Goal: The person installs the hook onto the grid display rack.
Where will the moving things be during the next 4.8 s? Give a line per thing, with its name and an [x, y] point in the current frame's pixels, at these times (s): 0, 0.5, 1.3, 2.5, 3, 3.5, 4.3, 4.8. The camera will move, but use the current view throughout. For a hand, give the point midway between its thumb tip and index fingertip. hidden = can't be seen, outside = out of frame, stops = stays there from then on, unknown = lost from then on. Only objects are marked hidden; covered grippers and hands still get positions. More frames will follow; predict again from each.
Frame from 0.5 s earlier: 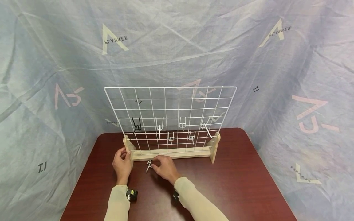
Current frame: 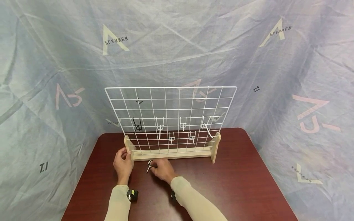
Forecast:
small white wire hook: [150, 166] [150, 166] [151, 167] [149, 163] [147, 153] [146, 146] [148, 137] [148, 136]
right hand: [151, 168] [152, 169] [154, 168] [149, 161] [147, 155] [146, 149] [147, 140] [148, 139]

